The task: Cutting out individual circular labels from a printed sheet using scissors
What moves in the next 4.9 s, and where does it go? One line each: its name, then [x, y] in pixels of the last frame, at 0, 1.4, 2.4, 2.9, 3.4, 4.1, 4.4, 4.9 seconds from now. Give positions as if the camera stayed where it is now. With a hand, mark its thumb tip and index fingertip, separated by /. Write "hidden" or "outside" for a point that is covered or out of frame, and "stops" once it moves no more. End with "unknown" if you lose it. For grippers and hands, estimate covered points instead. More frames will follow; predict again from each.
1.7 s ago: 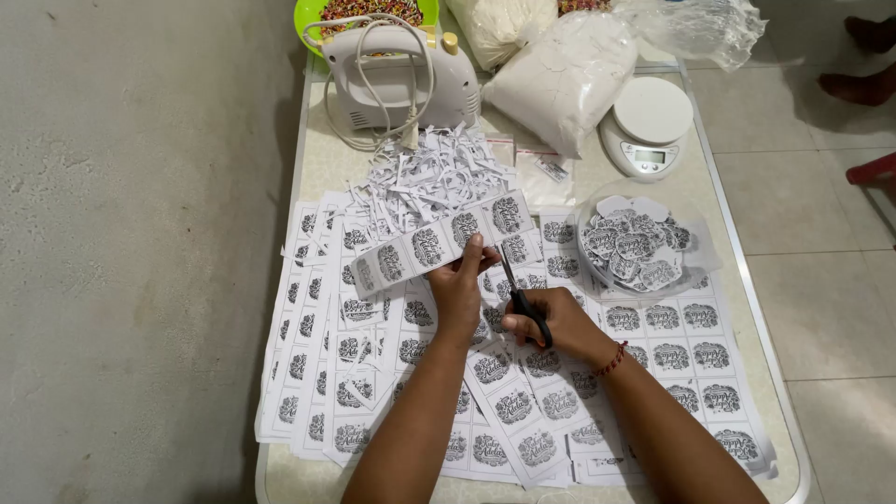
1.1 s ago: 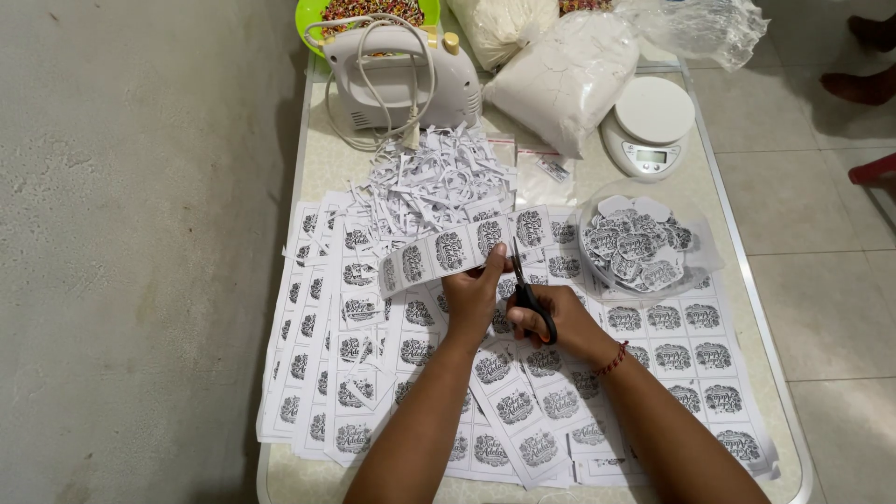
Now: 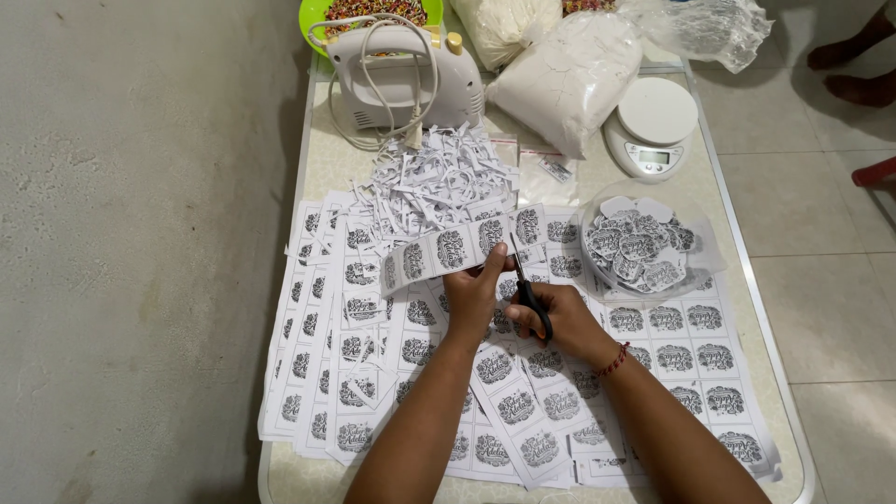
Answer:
black scissors with orange-lined handles: [526, 288] [531, 286] [533, 284] [543, 277] [574, 268] [570, 264] [536, 281] [526, 291]
white paper strip of printed labels: [451, 249] [453, 257] [445, 258] [449, 256] [482, 259] [467, 248] [450, 246] [446, 251]
left hand: [501, 265]/[497, 262] [508, 278]/[506, 278] [510, 275]/[506, 270] [503, 279]/[500, 275] [515, 285]/[509, 272] [503, 253]/[513, 277] [482, 243]/[502, 263] [476, 245]/[495, 263]
right hand: [507, 310]/[514, 318] [508, 306]/[520, 318] [511, 303]/[525, 316] [515, 293]/[520, 296] [541, 275]/[550, 272] [541, 270]/[540, 272] [509, 298]/[516, 296] [505, 308]/[516, 315]

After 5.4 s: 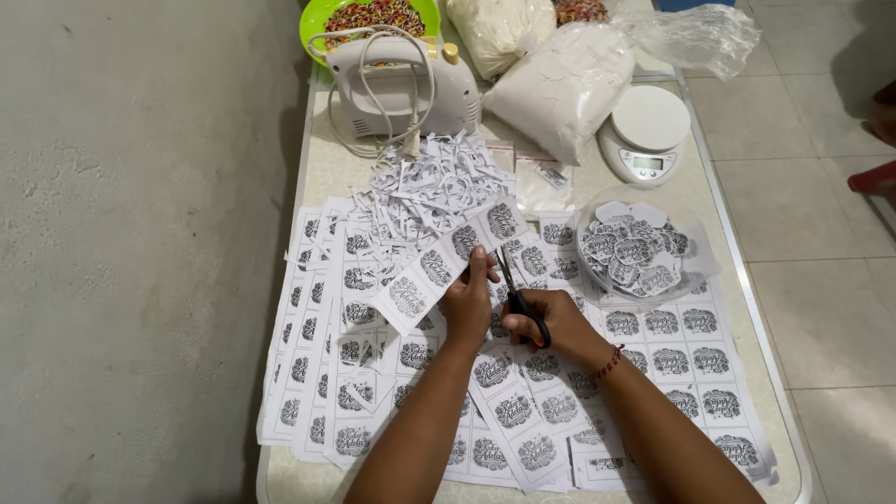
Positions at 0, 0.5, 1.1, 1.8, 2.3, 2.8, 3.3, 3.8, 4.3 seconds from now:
left hand: [479, 252]/[500, 271] [497, 268]/[510, 294] [495, 267]/[507, 294] [494, 266]/[506, 294] [490, 263]/[504, 289] [499, 266]/[510, 293] [505, 269]/[513, 297] stops
right hand: [502, 320]/[512, 329] [505, 316]/[514, 325] [504, 317]/[514, 325] [502, 316]/[512, 324] [501, 318]/[513, 322] [505, 314]/[516, 318] [503, 309]/[515, 317] [502, 306]/[511, 312] [504, 302]/[512, 309]

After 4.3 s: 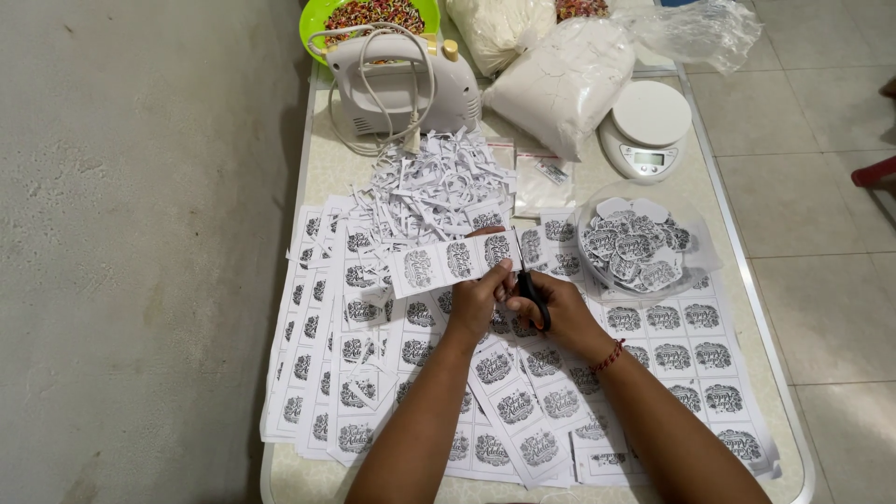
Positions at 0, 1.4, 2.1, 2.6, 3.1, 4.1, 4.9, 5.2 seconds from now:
black scissors with orange-lined handles: [526, 281] [604, 264] [515, 298] [518, 293] stops
white paper strip of printed labels: [456, 260] [504, 265] [470, 244] [476, 246] [474, 248] [461, 258] stops
left hand: [509, 264]/[514, 291] [525, 277]/[496, 247] [486, 251]/[505, 282] [496, 258]/[507, 285] [496, 250]/[508, 275] [497, 271]/[505, 297] stops
right hand: [505, 298]/[514, 305] [568, 260]/[580, 249] [498, 324]/[513, 335] [503, 316]/[513, 325] stops

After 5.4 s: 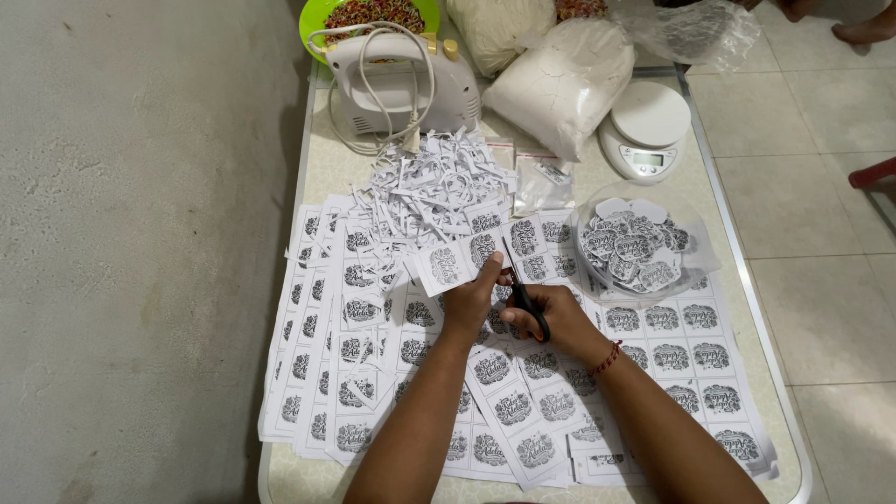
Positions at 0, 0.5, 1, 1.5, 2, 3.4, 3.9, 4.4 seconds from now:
black scissors with orange-lined handles: [519, 290] [524, 294] [520, 300] [522, 297] [524, 299] [535, 290] [568, 274] [569, 273]
white paper strip of printed labels: [462, 258] [463, 258] [459, 267] [466, 264] [469, 271] [468, 269] [493, 276] [493, 258]
left hand: [499, 265]/[504, 289] [505, 272]/[509, 295] [499, 267]/[506, 293] [503, 280]/[507, 302] [505, 272]/[505, 292] [501, 280]/[505, 299] [529, 285]/[507, 262] [489, 258]/[495, 275]
right hand: [501, 313]/[510, 324] [505, 314]/[516, 322] [501, 320]/[513, 331] [501, 316]/[513, 328] [501, 316]/[515, 329] [511, 306]/[511, 306] [529, 284]/[539, 270] [545, 275]/[536, 273]

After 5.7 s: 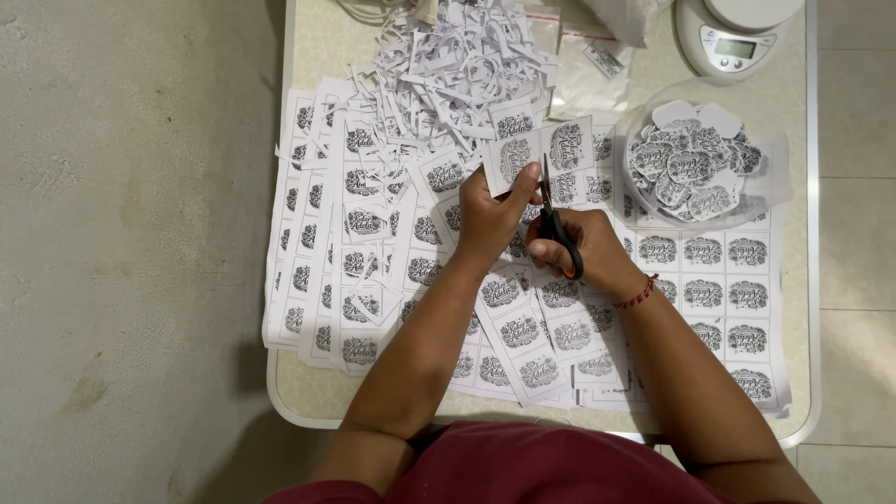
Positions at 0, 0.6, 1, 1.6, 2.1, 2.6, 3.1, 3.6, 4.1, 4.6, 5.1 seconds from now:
black scissors with orange-lined handles: [549, 221] [548, 217] [549, 216] [549, 214] [551, 211] [551, 210] [639, 189] [662, 187] [641, 189] [629, 185] [613, 179]
white paper strip of printed labels: [532, 154] [509, 155] [513, 162] [517, 166] [522, 167] [519, 167] [530, 168] [542, 164] [554, 198] [543, 166] [548, 169]
left hand: [534, 170]/[530, 183] [526, 171]/[525, 184] [532, 175]/[530, 192] [537, 176]/[532, 193] [537, 176]/[531, 192] [534, 177]/[530, 189] [538, 176]/[531, 173] [541, 183]/[531, 147] [553, 204]/[549, 182] [533, 156]/[536, 136] [546, 173]/[526, 151]
right hand: [529, 244]/[535, 250] [522, 240]/[533, 248] [526, 242]/[539, 249] [525, 239]/[542, 248] [526, 232]/[543, 243] [524, 230]/[537, 239] [611, 193]/[595, 200] [639, 183]/[620, 172] [601, 189]/[604, 167] [592, 184]/[584, 176] [564, 183]/[582, 160]

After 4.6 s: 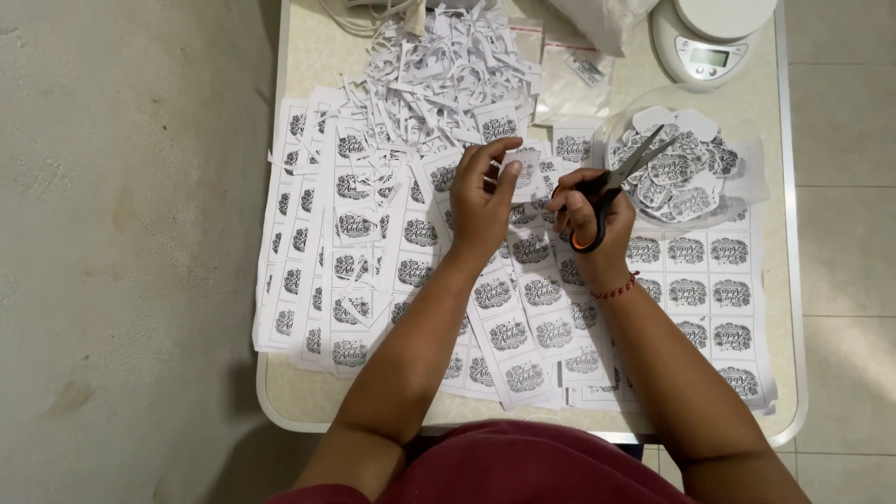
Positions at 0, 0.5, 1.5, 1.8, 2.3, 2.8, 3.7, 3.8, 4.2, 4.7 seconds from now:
black scissors with orange-lined handles: [608, 188] [593, 182] [532, 214] [531, 217] [533, 219] [531, 217] stops
white paper strip of printed labels: [525, 171] [530, 173] [489, 151] [493, 159] [496, 163] [492, 161] [497, 166] stops
left hand: [515, 161]/[518, 141] [528, 177]/[509, 156] [504, 157]/[498, 157] [512, 167]/[503, 171] [517, 171]/[507, 170] [513, 167]/[502, 167] [518, 174]/[511, 173] [517, 173]/[512, 171] [516, 171]/[510, 170] [521, 177]/[515, 175]
right hand: [572, 187]/[565, 180] [546, 187]/[563, 165] [507, 240]/[509, 232] [507, 240]/[519, 246] [508, 240]/[523, 247] [508, 239]/[517, 244] [510, 241]/[519, 243] stops

